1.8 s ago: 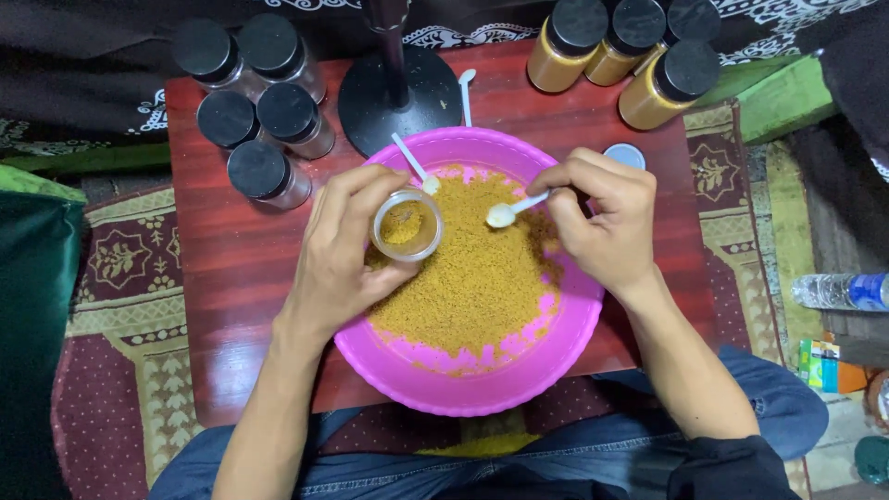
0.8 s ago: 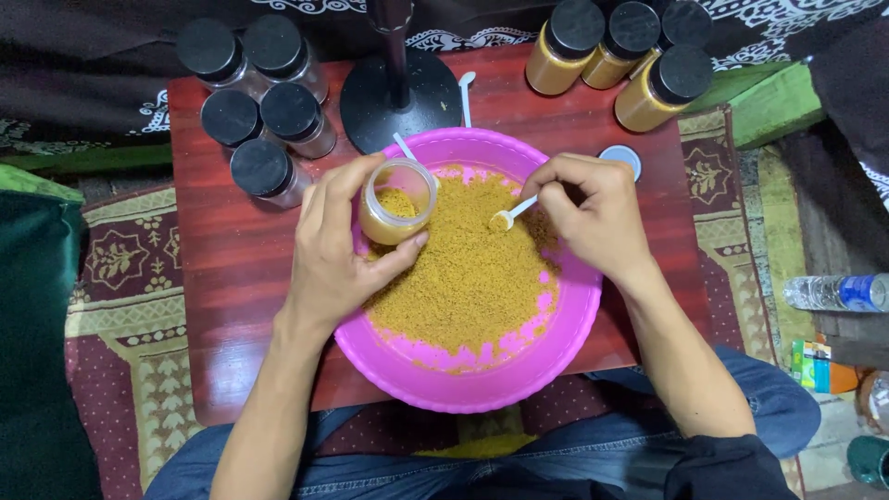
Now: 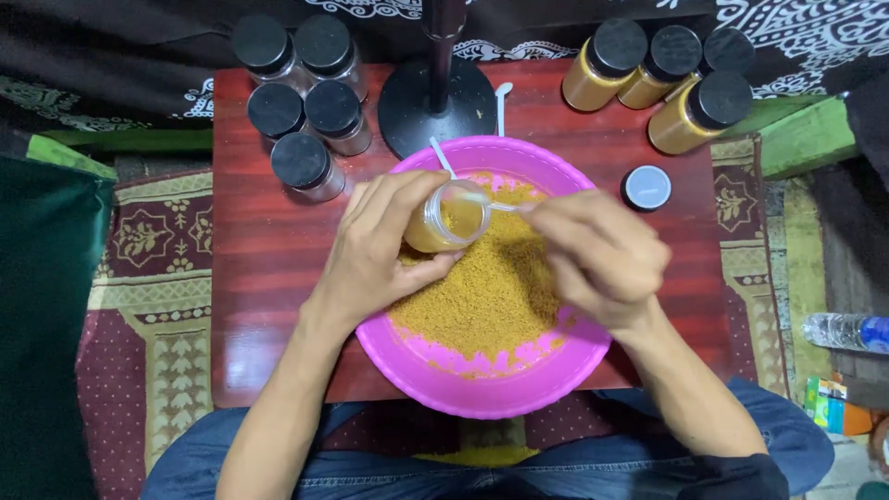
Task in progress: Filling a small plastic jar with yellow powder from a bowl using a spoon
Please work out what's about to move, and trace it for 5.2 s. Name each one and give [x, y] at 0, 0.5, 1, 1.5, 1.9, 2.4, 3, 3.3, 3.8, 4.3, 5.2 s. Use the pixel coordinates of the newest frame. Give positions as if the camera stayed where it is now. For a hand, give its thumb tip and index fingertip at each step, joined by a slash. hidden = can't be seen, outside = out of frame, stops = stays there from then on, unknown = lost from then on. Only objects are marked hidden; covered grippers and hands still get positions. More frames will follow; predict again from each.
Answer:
small clear plastic jar without lid: [444, 218] [429, 220] [433, 217] [443, 223] [441, 222] [442, 210] [419, 209] [422, 209] [445, 214] stops
small white plastic spoon: [500, 207] [567, 210] [550, 216] [506, 206] [474, 219] [508, 200] [537, 215] [547, 212] [543, 203] [473, 227] [480, 212]
left hand: [459, 250]/[449, 174] [443, 247]/[420, 165] [453, 238]/[429, 173] [452, 253]/[446, 180] [448, 249]/[446, 177] [446, 241]/[436, 160] [437, 232]/[400, 164] [437, 234]/[406, 166] [452, 245]/[443, 171] stops
right hand: [549, 235]/[524, 219] [601, 188]/[576, 199] [579, 200]/[552, 208] [556, 210]/[537, 200] [516, 229]/[495, 230] [562, 211]/[538, 208] [562, 202]/[544, 209] [580, 198]/[559, 206] [588, 194]/[569, 188] [505, 238]/[491, 225] [517, 229]/[505, 218]

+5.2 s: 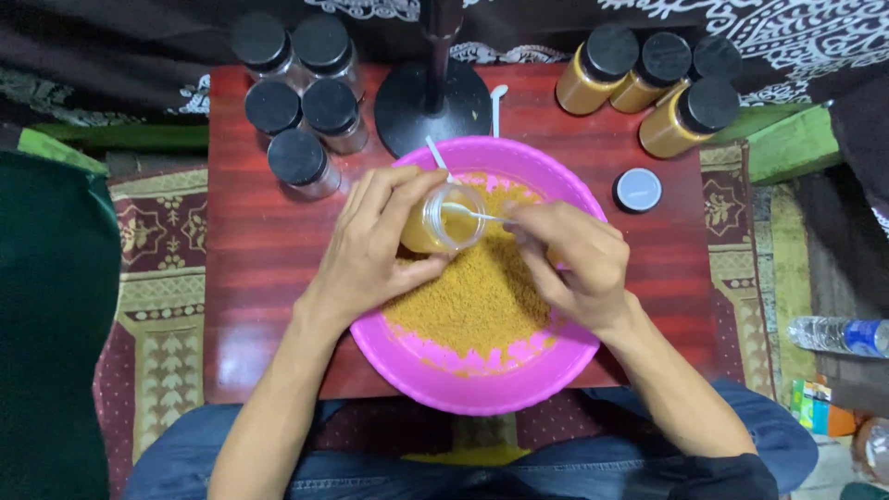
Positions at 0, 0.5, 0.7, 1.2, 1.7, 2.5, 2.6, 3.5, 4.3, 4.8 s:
small white plastic spoon: [476, 214] [493, 211] [485, 218] [513, 205] [534, 198] [524, 213] [530, 207] [535, 192] [547, 229] [542, 217]
left hand: [448, 249]/[446, 172] [450, 248]/[439, 162] [452, 249]/[438, 161] [449, 244]/[436, 160] [453, 238]/[422, 173] [450, 239]/[439, 172] [450, 240]/[442, 173] [449, 247]/[445, 166] [440, 243]/[428, 172] [455, 252]/[453, 183]
right hand: [513, 232]/[501, 220] [533, 222]/[519, 207] [530, 224]/[513, 213] [562, 212]/[541, 212] [566, 189]/[544, 190] [549, 207]/[528, 210] [563, 201]/[539, 201] [587, 202]/[562, 196] [575, 210]/[551, 220] [590, 206]/[565, 205]

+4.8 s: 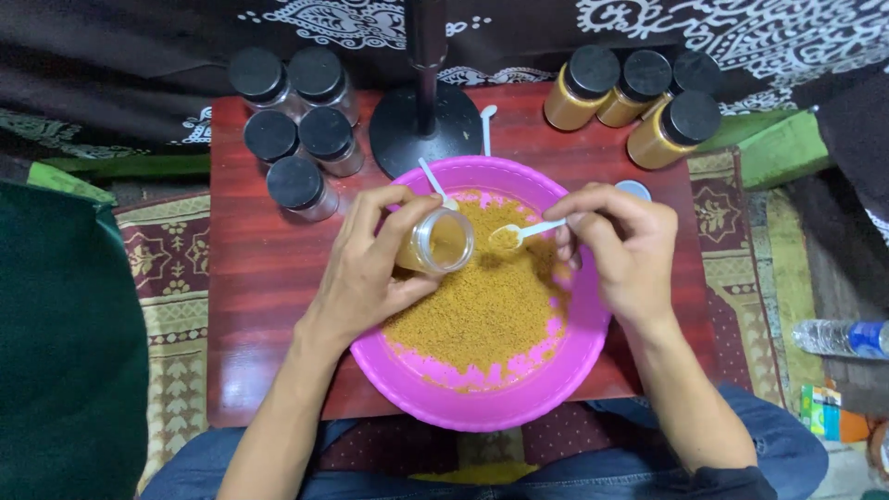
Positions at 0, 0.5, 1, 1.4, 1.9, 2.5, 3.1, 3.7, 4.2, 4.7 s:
small white plastic spoon: [528, 231] [531, 200] [545, 238] [534, 236] [534, 230] [537, 199] [525, 229] [468, 236] [532, 217] [517, 251]
left hand: [445, 267]/[439, 201] [451, 259]/[441, 202] [447, 253]/[437, 199] [448, 255]/[440, 198] [442, 267]/[433, 196] [426, 269]/[426, 192] [450, 262]/[434, 204] [444, 271]/[441, 204] [442, 256]/[434, 205] [443, 256]/[430, 204]
right hand: [573, 218]/[549, 218] [588, 200]/[560, 199] [572, 214]/[556, 227] [556, 222]/[536, 231] [572, 213]/[551, 212] [585, 190]/[564, 190] [553, 218]/[530, 220] [515, 253]/[488, 251] [572, 204]/[546, 210] [543, 229]/[519, 242]

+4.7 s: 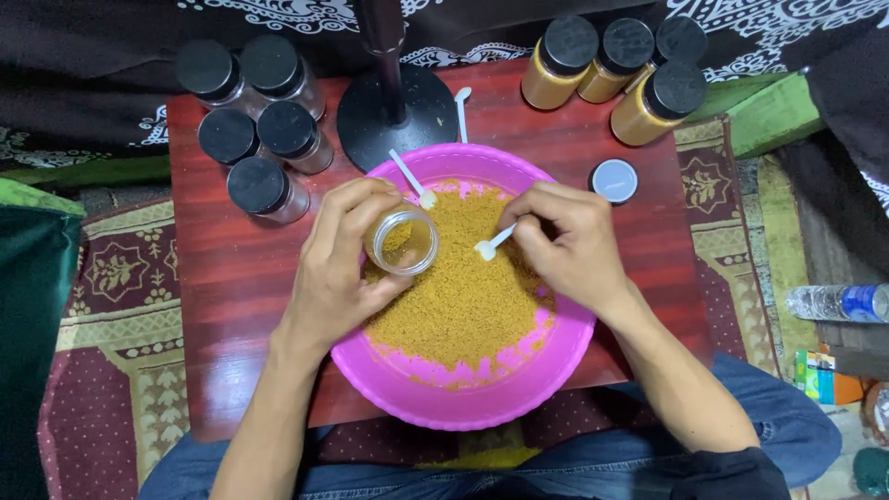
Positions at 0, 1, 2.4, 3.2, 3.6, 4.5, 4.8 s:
small white plastic spoon: [499, 239] [422, 238] [514, 231] [489, 209] [531, 234] [513, 233] [431, 232]
left hand: [421, 250]/[401, 197] [418, 264]/[403, 183] [426, 257]/[407, 192] [428, 268]/[409, 196] [408, 264]/[386, 177] [429, 264]/[403, 196] [429, 260]/[405, 190]
right hand: [525, 214]/[500, 229] [474, 239]/[445, 249] [543, 202]/[518, 215] [545, 206]/[519, 209] [553, 194]/[535, 220] [545, 202]/[525, 212] [493, 235]/[462, 236]

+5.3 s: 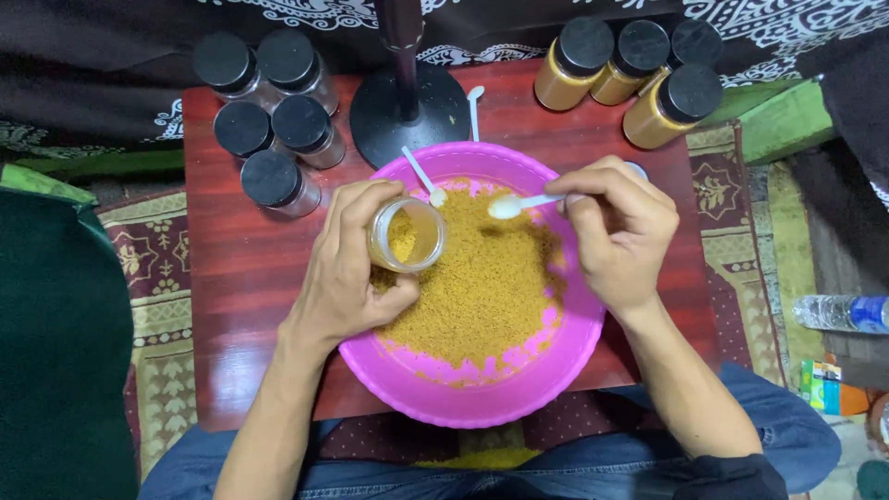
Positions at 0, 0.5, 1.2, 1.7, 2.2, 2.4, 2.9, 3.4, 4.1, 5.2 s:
small clear plastic jar without lid: [404, 235] [409, 242] [418, 236] [404, 240] [410, 244] [413, 246] [418, 241] [410, 250] [401, 249] [416, 250]
small white plastic spoon: [525, 203] [492, 232] [443, 228] [520, 221] [492, 235] [503, 231] [491, 225] [521, 213] [502, 244] [441, 243]
left hand: [407, 265]/[398, 184] [439, 258]/[410, 193] [437, 261]/[418, 190] [419, 265]/[395, 188] [441, 263]/[406, 203] [441, 265]/[414, 202] [440, 266]/[416, 192] [427, 265]/[417, 194] [433, 252]/[396, 209] [441, 270]/[422, 205]
right hand: [571, 183]/[548, 189] [519, 219]/[496, 223] [505, 234]/[466, 242] [554, 198]/[531, 209] [518, 223]/[495, 230] [529, 214]/[504, 222] [539, 214]/[518, 215] [572, 198]/[543, 205] [518, 229]/[501, 240] [499, 253]/[468, 261]

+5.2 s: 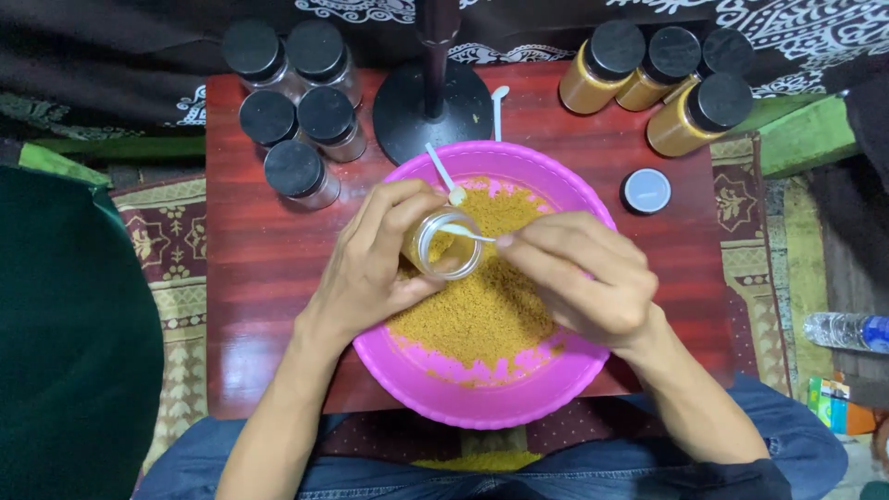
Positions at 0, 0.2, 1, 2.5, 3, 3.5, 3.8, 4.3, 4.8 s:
small clear plastic jar without lid: [442, 242] [437, 233] [424, 238] [413, 242] [407, 211] [404, 208] [399, 205] [427, 219] [430, 228]
small white plastic spoon: [471, 235] [536, 211] [534, 229] [553, 189] [534, 201] [539, 196] [545, 223] [544, 228] [449, 243]
left hand: [464, 263]/[452, 196] [457, 259]/[437, 183] [463, 254]/[420, 195] [454, 249]/[409, 196] [450, 246]/[400, 163] [440, 238]/[402, 156] [437, 228]/[392, 148] [446, 244]/[425, 166] [454, 249]/[437, 183]
right hand: [530, 247]/[498, 254] [599, 210]/[569, 214] [563, 208]/[538, 214] [608, 179]/[586, 184] [578, 184]/[560, 189] [581, 180]/[562, 186] [574, 199]/[553, 208] [577, 203]/[556, 210] [499, 227]/[477, 235]

